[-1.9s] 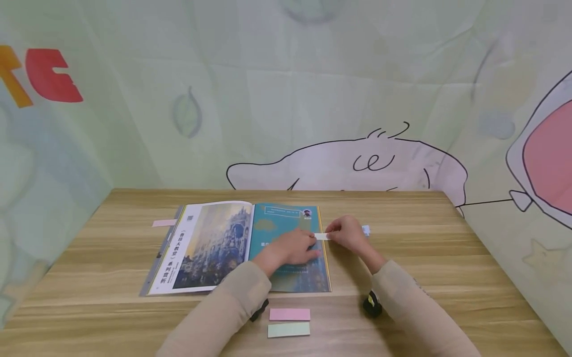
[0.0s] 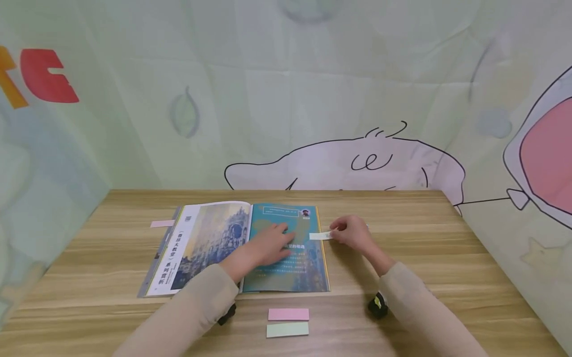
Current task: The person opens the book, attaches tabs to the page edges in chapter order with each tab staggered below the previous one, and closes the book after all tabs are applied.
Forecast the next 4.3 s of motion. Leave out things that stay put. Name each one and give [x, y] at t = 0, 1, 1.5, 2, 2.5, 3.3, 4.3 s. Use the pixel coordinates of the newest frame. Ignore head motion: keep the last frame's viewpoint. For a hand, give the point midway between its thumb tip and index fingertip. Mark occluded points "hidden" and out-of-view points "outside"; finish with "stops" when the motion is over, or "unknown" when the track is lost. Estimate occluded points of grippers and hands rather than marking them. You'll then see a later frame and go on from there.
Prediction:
left hand: [284, 242] [269, 274] [275, 277] [274, 279] [275, 277] [267, 278] [264, 273]
right hand: [319, 231] [325, 252] [318, 262] [317, 262] [315, 262] [317, 261] [311, 259]

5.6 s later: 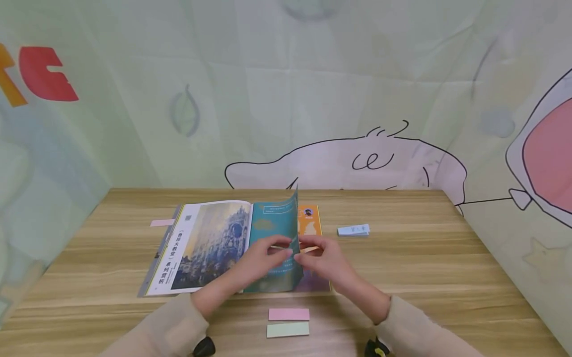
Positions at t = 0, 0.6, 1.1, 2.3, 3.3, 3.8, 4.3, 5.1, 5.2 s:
pale green labeled sticky tab: hidden [277, 210] [264, 211] hidden [157, 235] stops
left hand: [283, 245] [275, 235] [268, 235] [194, 235] [154, 249] [154, 253] [179, 243] [232, 229] [233, 226]
right hand: [285, 246] [272, 249] [262, 252] [235, 261] [218, 286] [217, 288] unknown

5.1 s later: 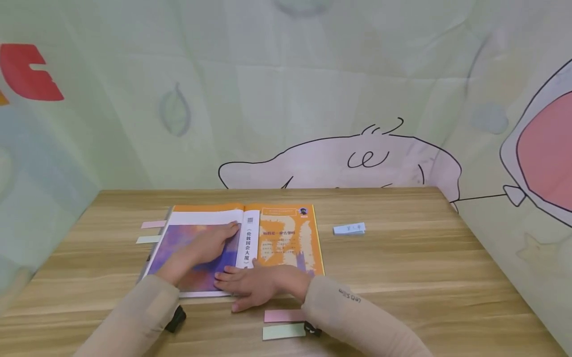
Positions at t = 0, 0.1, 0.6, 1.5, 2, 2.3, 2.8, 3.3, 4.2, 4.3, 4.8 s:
left hand: [226, 231] [227, 227] [229, 218] [235, 218] [247, 218] [257, 221] [275, 231] [291, 235] [323, 228] [324, 227] [326, 234]

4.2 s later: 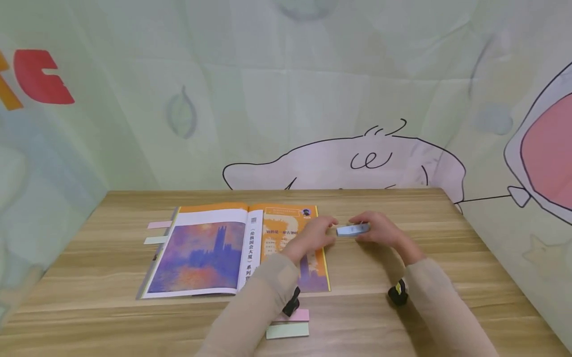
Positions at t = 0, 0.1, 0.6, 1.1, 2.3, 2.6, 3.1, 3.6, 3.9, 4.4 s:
blue sticky tab pad: [352, 230] [352, 230] [349, 234] [349, 236] [325, 259] [319, 276] [310, 302] [304, 315] stops
left hand: [326, 228] [327, 227] [329, 235] [330, 237] [305, 261] [298, 276] [288, 299] [284, 314] [283, 316] [281, 318]
right hand: [342, 229] [340, 230] [337, 236] [334, 239] [313, 263] [306, 279] [295, 304] [288, 318] [286, 319] [289, 314]

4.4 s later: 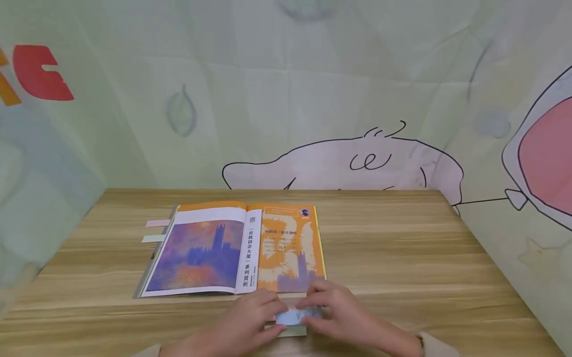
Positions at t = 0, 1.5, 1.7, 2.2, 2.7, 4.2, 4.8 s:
blue sticky tab pad: [299, 316] [295, 322] [294, 322] [294, 325] [294, 327] [288, 350] [288, 350]
blue labeled sticky tab: hidden [294, 321] [293, 321] [293, 322] [300, 297] [321, 257] [325, 247]
left hand: [279, 317] [276, 321] [276, 321] [274, 322] [275, 325] [264, 344] [269, 342]
right hand: [287, 313] [292, 319] [292, 319] [292, 319] [301, 293] [320, 254] [321, 244]

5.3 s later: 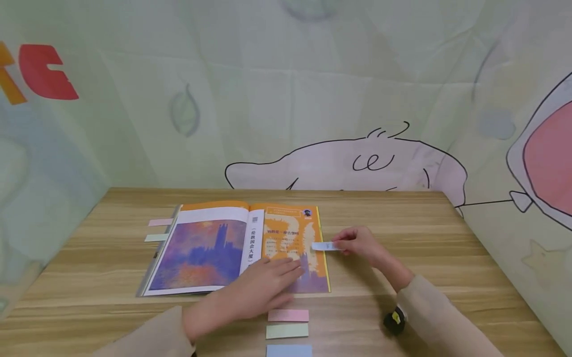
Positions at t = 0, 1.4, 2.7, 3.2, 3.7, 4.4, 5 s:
left hand: [290, 280] [306, 261] [313, 260] [309, 259] stops

